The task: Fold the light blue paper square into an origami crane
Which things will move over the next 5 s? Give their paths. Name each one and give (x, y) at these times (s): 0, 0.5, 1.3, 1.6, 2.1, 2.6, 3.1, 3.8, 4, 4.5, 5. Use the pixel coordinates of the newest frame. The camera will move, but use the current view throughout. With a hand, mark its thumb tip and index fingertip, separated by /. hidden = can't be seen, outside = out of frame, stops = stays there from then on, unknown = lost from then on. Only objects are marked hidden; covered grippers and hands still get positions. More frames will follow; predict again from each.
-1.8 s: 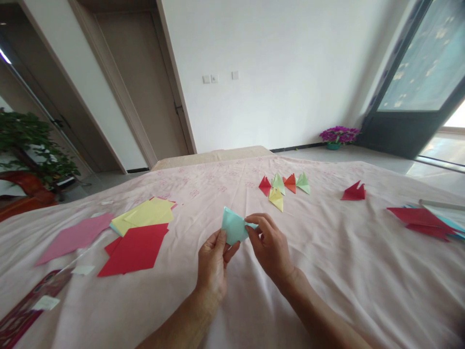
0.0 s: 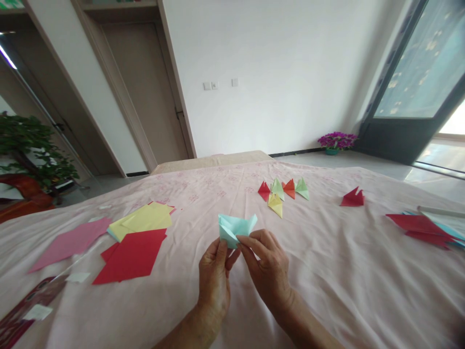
light blue origami paper: (235, 230) (237, 230) (238, 235) (241, 239) (236, 240) (239, 240) (239, 237) (232, 234) stops
left hand: (227, 239)/(231, 236) (233, 243)/(237, 239) (238, 245)/(242, 242) (243, 250)/(247, 248) (238, 247)/(242, 247) (236, 250)/(236, 244) (235, 248)/(235, 240) (233, 242)/(232, 242) (232, 241)/(231, 239) (228, 239)/(230, 237) (224, 234)/(227, 234)
right hand: (243, 243)/(238, 238) (242, 245)/(239, 248) (242, 246)/(239, 248) (244, 245)/(242, 248) (249, 244)/(244, 241) (250, 238)/(254, 238) (245, 242)/(248, 241) (241, 245)/(243, 246) (238, 249)/(241, 245) (239, 248)/(236, 250) (234, 253)/(233, 245)

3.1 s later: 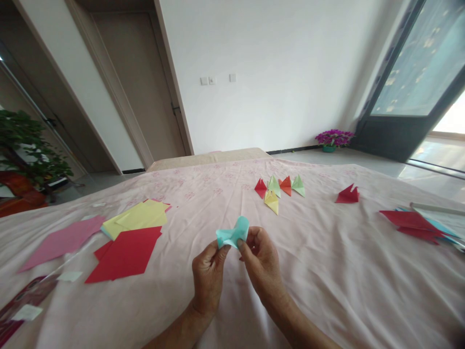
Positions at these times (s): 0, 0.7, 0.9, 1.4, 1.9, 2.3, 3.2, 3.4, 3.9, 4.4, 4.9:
light blue origami paper: (233, 235) (227, 231) (226, 231) (225, 231) (224, 230) (225, 230) (235, 228) (236, 231) (236, 236) (235, 240) (235, 234)
left hand: (230, 245)/(230, 238) (227, 240)/(227, 239) (226, 239)/(226, 237) (223, 237)/(224, 235) (219, 232)/(222, 231) (220, 233)/(220, 234) (230, 241)/(231, 226) (231, 242)/(229, 224) (232, 242)/(226, 218) (234, 241)/(225, 215) (231, 240)/(225, 213)
right hand: (239, 239)/(242, 238) (236, 242)/(237, 243) (232, 246)/(235, 243) (234, 246)/(230, 247) (228, 251)/(228, 243) (229, 250)/(227, 246) (241, 242)/(240, 240) (247, 237)/(252, 225) (239, 242)/(237, 243) (242, 238)/(237, 239) (238, 242)/(237, 240)

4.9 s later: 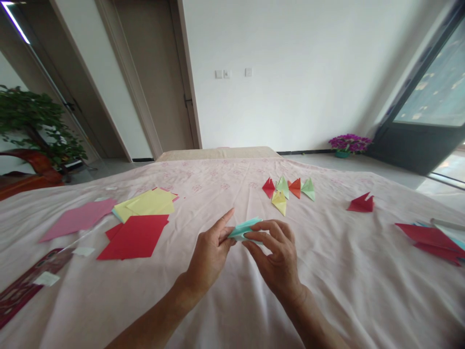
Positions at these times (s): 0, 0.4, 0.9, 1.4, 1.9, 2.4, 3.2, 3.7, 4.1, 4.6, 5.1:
light blue origami paper: (243, 230) (241, 235) (249, 244) (251, 241) (254, 232) (253, 232) (231, 223) (225, 220) (229, 222) (229, 222) (229, 227)
left hand: (239, 236)/(234, 209) (239, 242)/(237, 211) (249, 249)/(240, 212) (245, 239)/(233, 210) (241, 236)/(235, 214) (246, 237)/(248, 227) (227, 227)/(223, 229) (223, 225)/(224, 228) (229, 228)/(229, 232) (230, 228)/(229, 233) (234, 234)/(234, 236)
right hand: (247, 238)/(245, 236) (250, 235)/(246, 235) (252, 233)/(251, 230) (252, 233)/(251, 230) (252, 234)/(257, 219) (261, 236)/(260, 213) (245, 245)/(241, 226) (241, 245)/(236, 227) (244, 235)/(246, 224) (247, 239)/(247, 228) (249, 236)/(247, 226)

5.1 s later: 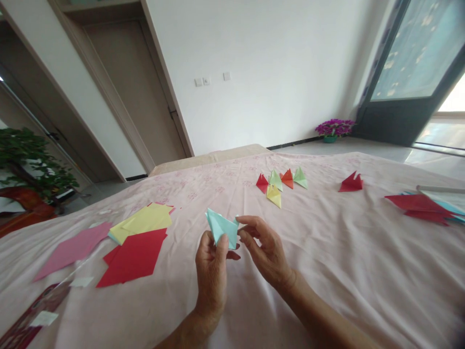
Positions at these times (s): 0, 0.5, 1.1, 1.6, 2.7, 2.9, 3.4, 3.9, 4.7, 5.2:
light blue origami paper: (222, 229) (225, 230) (229, 228) (233, 228) (232, 226) (232, 225) (234, 229) (231, 229) (232, 227) (228, 229)
left hand: (227, 234)/(228, 237) (228, 236)/(229, 238) (233, 242)/(231, 244) (235, 245)/(232, 248) (233, 239)/(230, 241) (233, 241)/(230, 245) (228, 247)/(227, 246) (231, 243)/(228, 244) (232, 240)/(230, 238) (227, 237)/(227, 235)
right hand: (243, 233)/(239, 224) (244, 232)/(240, 225) (244, 236)/(241, 231) (246, 235)/(243, 237) (247, 237)/(243, 234) (245, 237)/(242, 233) (246, 244)/(239, 240) (246, 242)/(241, 238) (243, 235)/(237, 234) (238, 240)/(231, 235)

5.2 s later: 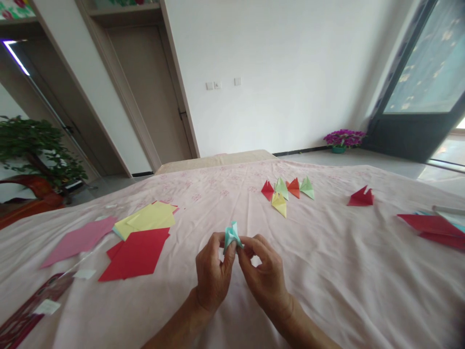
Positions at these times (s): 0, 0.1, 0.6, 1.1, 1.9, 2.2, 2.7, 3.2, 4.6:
light blue origami paper: (232, 236) (231, 236) (232, 242) (232, 244) (231, 234) (235, 232) (236, 228) (238, 227) (244, 229)
left hand: (232, 243)/(231, 241) (230, 242)/(230, 241) (227, 240)/(229, 245) (229, 230)/(234, 238) (226, 226)/(230, 220) (231, 232)/(234, 219) (241, 252)/(241, 218) (244, 246)/(238, 220) (235, 234)/(241, 232)
right hand: (243, 248)/(236, 241) (242, 249)/(234, 242) (241, 253)/(231, 240) (241, 252)/(233, 232) (234, 255)/(226, 238) (236, 249)/(231, 236) (240, 244)/(238, 229) (247, 241)/(240, 229) (249, 238)/(254, 224)

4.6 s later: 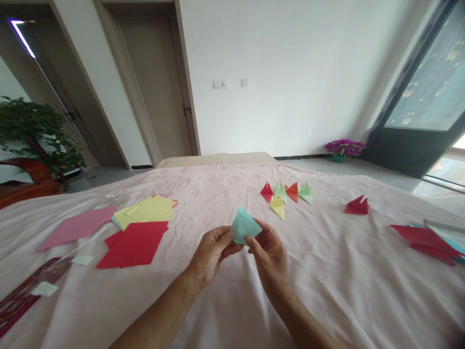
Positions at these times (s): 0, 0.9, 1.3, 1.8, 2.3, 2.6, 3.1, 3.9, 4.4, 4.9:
light blue origami paper: (244, 227) (242, 242) (243, 240) (241, 239) (238, 228) (235, 228) (237, 232) (241, 231) (247, 238) (242, 245)
left hand: (236, 231)/(241, 229) (236, 238)/(243, 243) (235, 236)/(234, 237) (240, 241)/(240, 236) (232, 234)/(232, 231) (231, 235)/(228, 233) (236, 237)/(229, 238) (247, 242)/(246, 234) (250, 247)/(251, 242) (250, 257)/(246, 249)
right hand: (248, 235)/(254, 223) (253, 252)/(246, 241) (248, 252)/(248, 254) (247, 240)/(252, 248) (253, 238)/(251, 236) (249, 238)/(245, 234) (249, 239)/(245, 239) (252, 242)/(248, 244) (260, 234)/(254, 239) (252, 246)/(245, 242)

